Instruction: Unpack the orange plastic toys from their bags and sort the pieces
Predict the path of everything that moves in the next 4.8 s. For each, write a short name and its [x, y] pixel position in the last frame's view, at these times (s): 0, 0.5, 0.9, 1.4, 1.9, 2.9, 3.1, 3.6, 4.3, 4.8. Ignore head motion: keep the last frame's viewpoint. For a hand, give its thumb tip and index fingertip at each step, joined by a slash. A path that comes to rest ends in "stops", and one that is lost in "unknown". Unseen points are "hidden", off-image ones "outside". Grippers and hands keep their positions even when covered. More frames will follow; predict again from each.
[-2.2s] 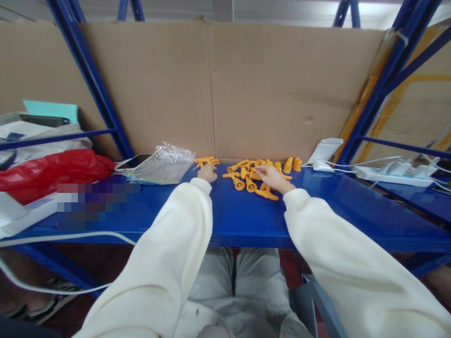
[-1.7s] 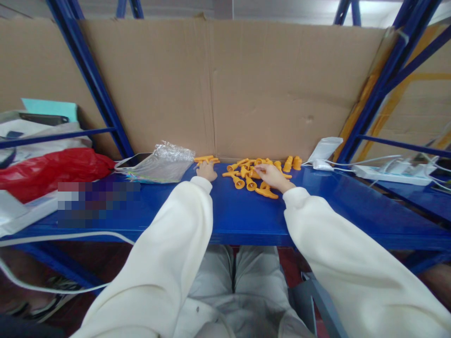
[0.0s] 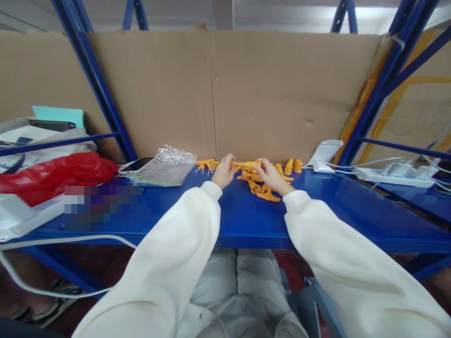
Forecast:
orange T-handle corkscrew: [235, 163] [233, 161] [233, 161] [233, 161] [241, 161] [242, 168] [241, 170] [241, 166] [241, 162] [240, 168]
left hand: [232, 168]/[236, 161] [230, 165]/[235, 159] [229, 165]/[235, 157] [230, 166]/[234, 158] [239, 165]/[243, 159] [246, 173]/[242, 164] [247, 175]/[242, 166] [244, 171]/[244, 164] [244, 168]/[243, 161] [247, 173]/[240, 164]
right hand: [254, 166]/[253, 163] [253, 161]/[253, 166] [253, 160]/[255, 169] [252, 164]/[256, 169] [262, 153]/[267, 165] [267, 159]/[267, 167] [264, 159]/[267, 167] [266, 159]/[270, 167] [268, 154]/[271, 163] [263, 158]/[267, 164]

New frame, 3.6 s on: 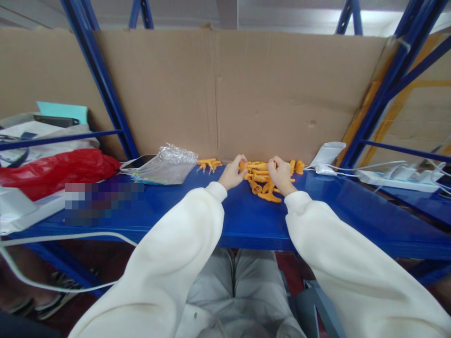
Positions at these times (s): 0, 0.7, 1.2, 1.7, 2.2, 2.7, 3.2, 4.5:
orange T-handle corkscrew: [243, 165] [243, 162] [242, 168] [237, 163] [237, 159] [236, 160] [235, 159] [234, 163]
left hand: [245, 171]/[246, 163] [246, 168]/[245, 161] [248, 173]/[242, 163] [239, 169]/[240, 159] [236, 164]/[237, 149] [234, 165]/[236, 148] [233, 163]/[235, 146] [233, 167]/[234, 153]
right hand: [269, 159]/[272, 168] [270, 154]/[274, 164] [265, 158]/[269, 165] [259, 157]/[265, 168] [260, 156]/[262, 164] [256, 161]/[258, 164] [261, 156]/[263, 167] [255, 169]/[255, 161]

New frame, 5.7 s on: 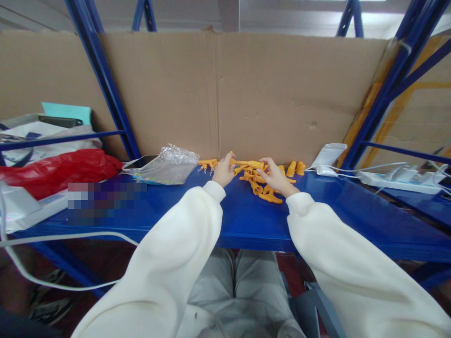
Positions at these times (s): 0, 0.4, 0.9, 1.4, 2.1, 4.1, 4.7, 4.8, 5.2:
orange plastic corkscrew cap: [256, 165] [259, 166] [263, 166] [263, 166] [286, 157] [301, 170] stops
left hand: [232, 167]/[236, 158] [232, 167]/[236, 158] [232, 166]/[236, 157] [233, 167]/[236, 158] [236, 168]/[236, 161] [236, 169]/[237, 160] [238, 170]/[242, 161] [238, 171]/[244, 161] [240, 170]/[246, 157]
right hand: [257, 170]/[257, 162] [262, 173]/[262, 165] [261, 171]/[267, 166] [259, 171]/[259, 166] [280, 160]/[283, 158] [294, 177]/[294, 179] [252, 164]/[249, 166] [250, 170]/[249, 169] [252, 170]/[246, 168]

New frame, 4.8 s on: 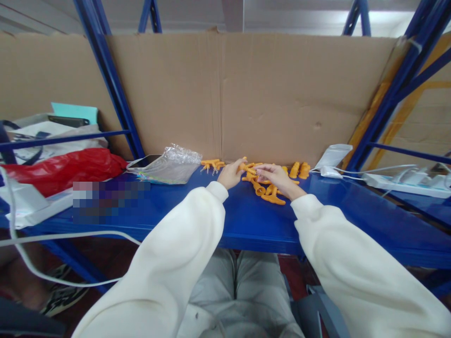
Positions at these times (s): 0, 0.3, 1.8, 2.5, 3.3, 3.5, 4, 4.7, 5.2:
orange T-handle corkscrew: [244, 167] [245, 166] [226, 160] [229, 166] [228, 165] [228, 165] [228, 165] hidden hidden
orange T-handle corkscrew: hidden hidden [240, 171] [240, 171] [243, 166] [251, 155] [245, 154] [239, 163] [236, 161]
orange plastic corkscrew cap: hidden hidden hidden hidden hidden [248, 169] [250, 169] [257, 167] [253, 168]
left hand: [241, 171]/[247, 162] [243, 170]/[249, 157] [225, 170]/[226, 173] [224, 170]/[226, 172] [238, 175]/[243, 174] [248, 169]/[252, 165] [249, 172]/[253, 161] [239, 169]/[242, 159] [233, 166]/[238, 155]
right hand: [253, 170]/[252, 170] [255, 170]/[249, 169] [258, 175]/[254, 171] [257, 179]/[251, 179] [257, 178]/[251, 177] [254, 161]/[248, 162] [251, 163]/[247, 159] [258, 159]/[259, 167] [253, 156]/[258, 168]

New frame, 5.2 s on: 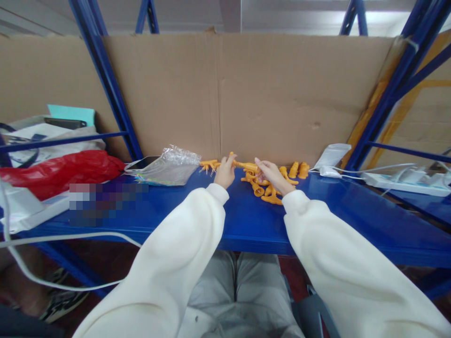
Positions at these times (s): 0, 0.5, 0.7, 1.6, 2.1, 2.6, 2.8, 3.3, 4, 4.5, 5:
orange T-handle corkscrew: [234, 161] [233, 163] [234, 163] [235, 168] [235, 168] [234, 168] [234, 168] [234, 169] [237, 170] [245, 160] [259, 159]
orange plastic corkscrew cap: [252, 168] [252, 167] [254, 164] [255, 167] [260, 167] [309, 163] [313, 167] [304, 172] stops
left hand: [231, 167]/[237, 156] [231, 169]/[236, 157] [233, 169]/[238, 156] [234, 174]/[237, 165] [234, 173]/[237, 164] [233, 173]/[234, 164] [233, 173]/[235, 164] [235, 174]/[236, 164] [236, 173]/[240, 156] [243, 170]/[246, 147] [254, 177]/[255, 179]
right hand: [251, 156]/[257, 169] [251, 168]/[254, 165] [256, 169]/[254, 163] [256, 171]/[255, 163] [264, 171]/[260, 165] [301, 165]/[305, 165] [304, 170]/[306, 170] [302, 177]/[306, 176] [270, 162]/[270, 168] [247, 175]/[251, 180] [252, 170]/[255, 171]

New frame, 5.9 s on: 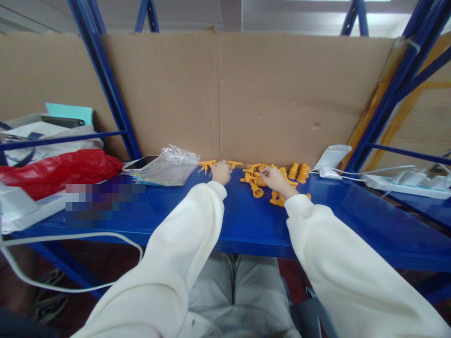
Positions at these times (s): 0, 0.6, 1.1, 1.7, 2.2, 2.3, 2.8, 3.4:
orange T-handle corkscrew: [248, 178] [248, 178] [245, 185] [235, 164] stops
orange plastic corkscrew cap: [256, 192] [256, 192] [256, 186] [255, 166] [258, 165] [258, 164] [258, 165] [273, 160]
left hand: [232, 170]/[233, 173] [230, 169]/[229, 167] [239, 187]/[247, 179] [235, 167]/[237, 160] [236, 168]/[237, 160] [236, 168]/[237, 160] [235, 168]/[237, 161] [232, 168]/[233, 160]
right hand: [260, 173]/[258, 175] [244, 184]/[250, 188] [252, 189]/[245, 183] [257, 160]/[258, 163] [257, 167]/[258, 160] [257, 166]/[259, 157] [258, 167]/[257, 161] [274, 165]/[272, 158]

